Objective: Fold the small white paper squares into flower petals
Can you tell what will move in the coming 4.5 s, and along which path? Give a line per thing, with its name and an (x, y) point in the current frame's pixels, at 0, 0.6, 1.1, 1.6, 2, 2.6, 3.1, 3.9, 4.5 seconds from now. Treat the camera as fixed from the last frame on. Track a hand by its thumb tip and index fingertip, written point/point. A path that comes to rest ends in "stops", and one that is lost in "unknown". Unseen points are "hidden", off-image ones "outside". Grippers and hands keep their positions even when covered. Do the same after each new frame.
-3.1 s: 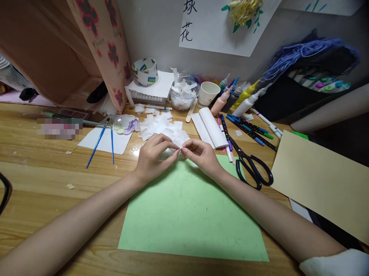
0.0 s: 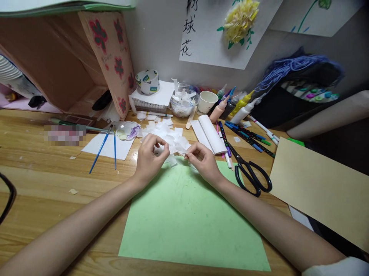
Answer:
small white paper square: (172, 159) (181, 159) (179, 152) (172, 161) hidden hidden hidden hidden hidden
pile of white paper squares: (165, 136) (165, 136) (165, 136) (165, 136) (165, 136) (164, 137) (161, 137) (158, 140) (163, 136)
left hand: (166, 145)/(165, 148) (177, 153)/(171, 157) (172, 148)/(169, 156) (167, 147)/(159, 135) (173, 157)/(179, 156) (164, 148)/(165, 144) (151, 134)/(156, 132) (150, 142)/(149, 131) (168, 152)/(171, 154)
right hand: (186, 153)/(189, 157) (186, 156)/(188, 159) (187, 156)/(189, 159) (198, 142)/(194, 141) (194, 171)/(183, 163) (178, 147)/(172, 142) (176, 151)/(168, 133) (175, 141)/(165, 138) (177, 128)/(172, 116)

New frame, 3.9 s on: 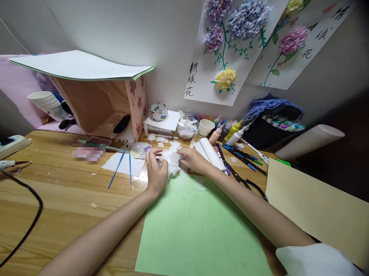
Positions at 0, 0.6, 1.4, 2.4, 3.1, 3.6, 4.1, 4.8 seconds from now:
pile of white paper squares: (171, 159) (175, 155) (167, 159) (165, 160) (166, 158) (170, 156) (171, 152) (179, 155)
left hand: (163, 161)/(163, 152) (177, 170)/(180, 172) (174, 172)/(176, 176) (175, 175)/(177, 178) (175, 174)/(178, 179) (177, 172)/(179, 174) (165, 165)/(167, 156) (166, 157)/(170, 158)
right hand: (182, 160)/(174, 157) (185, 149)/(180, 139) (165, 153)/(151, 159) (165, 156)/(153, 160) (162, 157)/(151, 158) (178, 143)/(169, 147) (183, 157)/(178, 152) (183, 156)/(179, 152)

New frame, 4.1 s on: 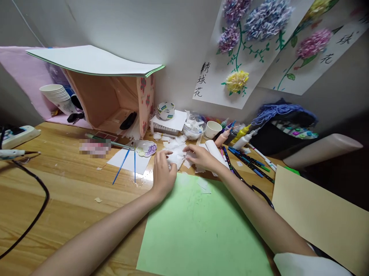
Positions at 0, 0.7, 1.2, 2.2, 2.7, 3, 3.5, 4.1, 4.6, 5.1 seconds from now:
small white paper square: hidden hidden hidden (182, 158) (189, 155) (192, 165) (191, 167) (193, 166) (192, 167) (192, 169)
pile of white paper squares: (178, 152) (186, 155) (186, 157) (185, 155) (190, 154) stops
left hand: (170, 164)/(173, 156) (171, 156)/(175, 158) (173, 155)/(177, 156) (177, 156)/(182, 156) (177, 156)/(179, 155) (185, 163)/(185, 158) (191, 171)/(189, 164) (186, 166)/(184, 164) (189, 167)/(189, 168) (189, 167)/(189, 168)
right hand: (188, 158)/(183, 153) (189, 156)/(185, 152) (185, 152)/(184, 154) (185, 157)/(183, 158) (192, 153)/(192, 153) (197, 163)/(196, 163) (197, 164)/(195, 162) (200, 166)/(200, 166) (196, 171)/(195, 170) (198, 167)/(195, 173)

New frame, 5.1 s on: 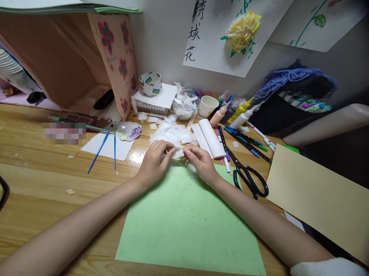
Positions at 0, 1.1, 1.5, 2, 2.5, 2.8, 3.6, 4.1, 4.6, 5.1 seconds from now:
left hand: (174, 151)/(175, 152) (177, 152)/(171, 150) (177, 153)/(176, 157) (172, 148)/(171, 153) (175, 150)/(177, 152) (176, 151)/(179, 153) (177, 152)/(179, 154) (177, 155)/(179, 155) (179, 159)/(178, 160) (172, 153)/(170, 156)
right hand: (185, 151)/(182, 157) (181, 154)/(182, 156) (181, 155)/(183, 157) (184, 152)/(186, 151) (181, 155)/(178, 151) (182, 154)/(178, 150) (183, 153)/(180, 151) (180, 157)/(179, 153) (182, 158)/(181, 160) (188, 150)/(187, 152)

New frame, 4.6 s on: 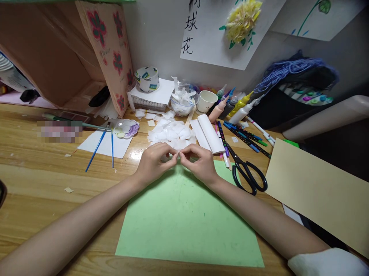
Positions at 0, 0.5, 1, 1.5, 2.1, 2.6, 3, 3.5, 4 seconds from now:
small white paper square: (178, 156) (179, 147) (175, 153) (177, 155) (189, 145) (188, 144) hidden hidden hidden
left hand: (177, 156)/(176, 157) (170, 149)/(168, 153) (174, 151)/(174, 153) (175, 153)/(174, 155) (158, 142)/(157, 143) (170, 146)/(168, 148) (161, 145)/(162, 138) (146, 133)/(147, 126) (153, 146)/(161, 141)
right hand: (180, 155)/(179, 156) (186, 147)/(186, 148) (180, 154)/(176, 152) (180, 153)/(178, 154) (196, 141)/(196, 145) (194, 143)/(192, 145) (175, 143)/(170, 129) (184, 113)/(182, 118) (188, 131)/(185, 125)

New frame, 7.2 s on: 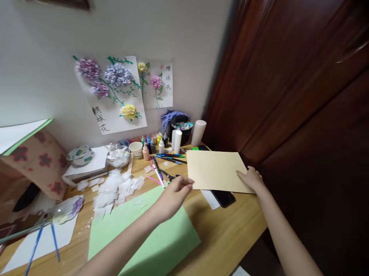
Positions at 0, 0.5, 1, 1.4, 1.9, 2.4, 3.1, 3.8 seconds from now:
pale yellow paper sheet: (218, 171) (241, 162) (145, 233) (132, 240) (149, 224) (156, 218) (158, 222) (142, 238)
thin white pen: hidden hidden hidden hidden hidden (184, 153) (187, 162) (183, 171)
left hand: (192, 188)/(196, 187) (198, 184)/(194, 180) (111, 243)/(111, 239) (97, 250)/(98, 246) (118, 225)/(120, 224) (131, 216)/(131, 217) (130, 220)/(130, 220) (95, 252)/(103, 245)
right hand: (236, 170)/(246, 166) (276, 167)/(279, 168) (189, 192)/(187, 194) (175, 190)/(171, 190) (191, 153)/(188, 153) (185, 152)/(185, 153) (195, 164)/(193, 165) (156, 174)/(157, 175)

